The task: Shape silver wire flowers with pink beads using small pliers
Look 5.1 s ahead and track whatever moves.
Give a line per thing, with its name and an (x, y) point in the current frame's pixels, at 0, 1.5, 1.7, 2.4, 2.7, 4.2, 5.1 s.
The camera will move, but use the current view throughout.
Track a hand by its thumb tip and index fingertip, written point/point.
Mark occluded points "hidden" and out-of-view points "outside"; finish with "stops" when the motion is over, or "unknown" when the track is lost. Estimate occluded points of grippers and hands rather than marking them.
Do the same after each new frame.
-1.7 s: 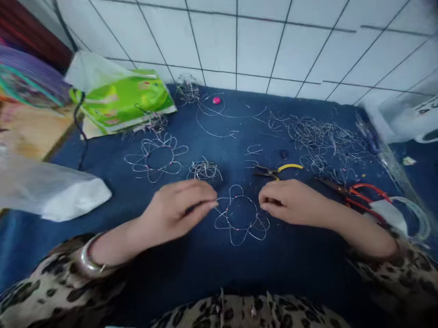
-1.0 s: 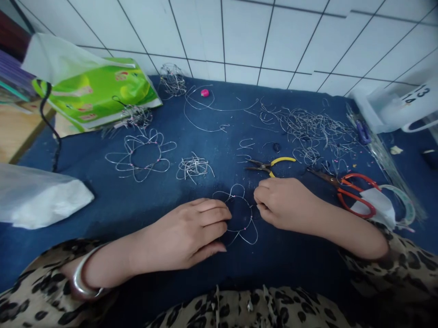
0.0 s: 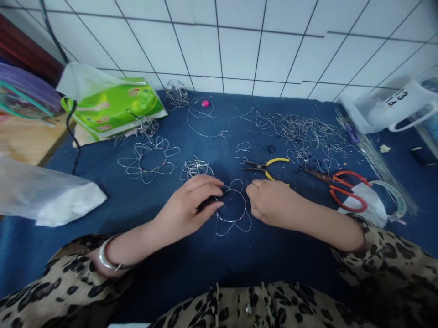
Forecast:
left hand: (219, 203)/(224, 195) (236, 188)/(236, 193) (234, 189)/(235, 195) (237, 193)/(239, 198) (236, 191)/(239, 195) (231, 196)/(239, 197) (229, 193)/(235, 195)
right hand: (255, 200)/(253, 199) (250, 190)/(247, 196) (249, 190)/(245, 196) (248, 193)/(248, 200) (248, 191)/(242, 197) (247, 190)/(250, 195) (252, 191)/(250, 196)

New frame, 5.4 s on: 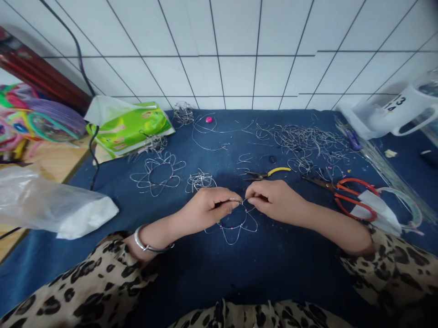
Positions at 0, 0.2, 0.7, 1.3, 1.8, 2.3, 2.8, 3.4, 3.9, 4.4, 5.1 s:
silver wire flower with pink beads: (233, 217) (232, 218) (226, 206) (225, 205) (226, 203) (228, 201) (228, 200) (230, 203) (227, 205) (228, 208) (231, 205)
yellow-handled small pliers: (266, 176) (266, 176) (266, 178) (282, 185) (262, 192) (264, 193) (265, 193) (265, 194) (257, 196) (253, 196) (257, 193)
left hand: (236, 204)/(245, 202) (235, 203)/(242, 203) (228, 193)/(233, 195) (227, 190)/(231, 193) (227, 187)/(230, 191) (227, 185)/(232, 186) (227, 188)/(232, 189) (229, 189)/(236, 187) (229, 188)/(231, 193) (227, 185)/(226, 191) (226, 191)/(227, 197)
right hand: (253, 200)/(251, 203) (252, 194)/(252, 197) (270, 190)/(267, 171) (285, 193)/(283, 186) (260, 199)/(262, 191) (262, 199)/(264, 190) (263, 199)/(266, 191) (263, 198)/(266, 193) (259, 201)/(262, 194) (260, 204)/(260, 192) (262, 199)/(263, 189)

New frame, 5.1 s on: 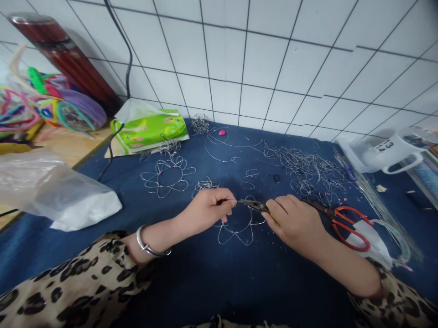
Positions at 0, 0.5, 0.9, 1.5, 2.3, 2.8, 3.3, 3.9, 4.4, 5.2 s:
silver wire flower with pink beads: (237, 217) (239, 223) (243, 235) (243, 242) (239, 244) (235, 232) (234, 227) (233, 227) (234, 225) (235, 220)
yellow-handled small pliers: (264, 209) (276, 207) (279, 205) (279, 205) (279, 205) (274, 207) (285, 207) (260, 201) (263, 199) (266, 198)
left hand: (235, 203)/(234, 209) (238, 205)/(238, 212) (244, 219)/(247, 221) (242, 224)/(247, 227) (248, 225)/(253, 228) (243, 213)/(246, 217) (241, 210)/(243, 214) (239, 210)/(243, 215) (243, 211)/(247, 210) (244, 210)/(245, 208)
right hand: (267, 215)/(268, 206) (272, 211)/(275, 203) (264, 217)/(258, 219) (258, 221)/(259, 229) (259, 220)/(261, 227) (277, 219)/(277, 195) (288, 216)/(283, 203) (252, 210)/(253, 213) (253, 202)/(254, 206) (255, 199)/(257, 204)

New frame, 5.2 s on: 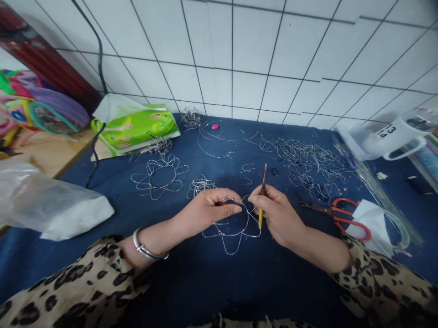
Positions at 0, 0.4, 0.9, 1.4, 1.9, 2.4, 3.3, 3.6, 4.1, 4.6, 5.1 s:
silver wire flower with pink beads: (232, 220) (232, 218) (234, 217) (236, 213) (231, 208) (226, 203) (226, 201) (228, 203) (229, 205) (229, 208) (229, 210)
yellow-handled small pliers: (262, 196) (262, 196) (262, 197) (262, 198) (296, 165) (287, 185) (261, 202) (260, 202) (261, 206) stops
left hand: (241, 209)/(242, 206) (240, 205)/(240, 205) (239, 205)/(241, 203) (238, 204)/(241, 204) (234, 200)/(235, 202) (231, 194)/(232, 195) (228, 194)/(231, 196) (230, 198)/(233, 199) (232, 201)/(232, 204) (229, 198)/(233, 204) (230, 199)/(236, 197)
right hand: (252, 197)/(254, 202) (251, 197)/(254, 202) (251, 198)/(253, 203) (251, 199)/(251, 203) (296, 155)/(273, 163) (283, 196)/(292, 200) (259, 207)/(258, 197) (259, 208)/(259, 198) (259, 210)/(264, 207) (257, 208)/(264, 209) (254, 211)/(267, 217)

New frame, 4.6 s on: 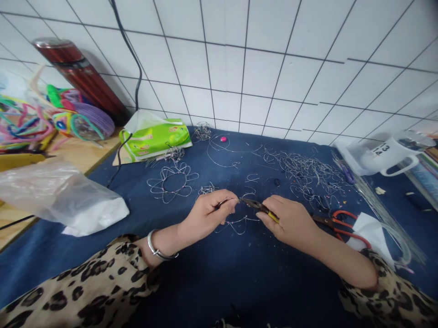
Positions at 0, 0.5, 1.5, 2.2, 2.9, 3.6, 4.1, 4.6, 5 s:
yellow-handled small pliers: (266, 210) (264, 212) (263, 212) (261, 214) (264, 213) (278, 221) (296, 212) stops
left hand: (236, 203)/(239, 209) (237, 204)/(241, 203) (238, 205)/(238, 210) (239, 207)/(238, 212) (239, 206)/(238, 211) (229, 199)/(232, 194) (222, 204)/(218, 208) (220, 207)/(222, 205) (219, 202)/(223, 201)
right hand: (260, 214)/(267, 216) (258, 216)/(270, 223) (259, 217)/(265, 214) (260, 218)/(265, 217) (261, 216)/(269, 215) (279, 233)/(282, 223) (254, 233)/(245, 218) (256, 230)/(248, 224) (256, 230)/(252, 227)

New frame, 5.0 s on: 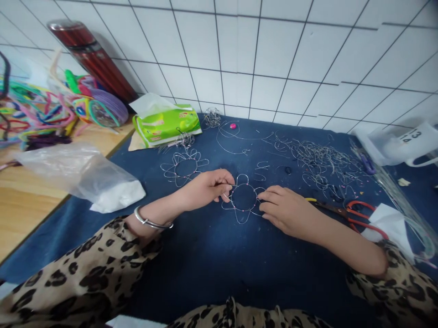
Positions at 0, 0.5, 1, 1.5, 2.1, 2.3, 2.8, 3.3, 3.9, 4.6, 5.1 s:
silver wire flower with pink beads: (243, 198) (245, 196) (247, 197) (246, 199) (242, 192) (244, 185) (247, 182) (248, 181) (247, 183) (241, 176) (239, 171)
yellow-handled small pliers: (310, 200) (310, 200) (292, 212) (300, 206) (260, 198) (259, 197) (258, 195) (259, 195) (258, 198) (264, 205) (270, 200)
left hand: (231, 187)/(234, 187) (232, 181)/(233, 181) (232, 183)/(236, 181) (233, 185)/(238, 183) (231, 180)/(233, 177) (232, 180)/(233, 175) (236, 179)/(233, 176) (236, 180)/(234, 177) (241, 189)/(238, 189) (237, 182)/(230, 182) (235, 179)/(230, 179)
right hand: (267, 215)/(263, 213) (270, 214)/(262, 208) (297, 221)/(292, 203) (298, 213)/(296, 207) (259, 204)/(265, 199) (261, 203)/(265, 196) (263, 201)/(264, 195) (268, 200)/(265, 195) (269, 201)/(262, 195) (263, 210)/(266, 212) (267, 204)/(269, 206)

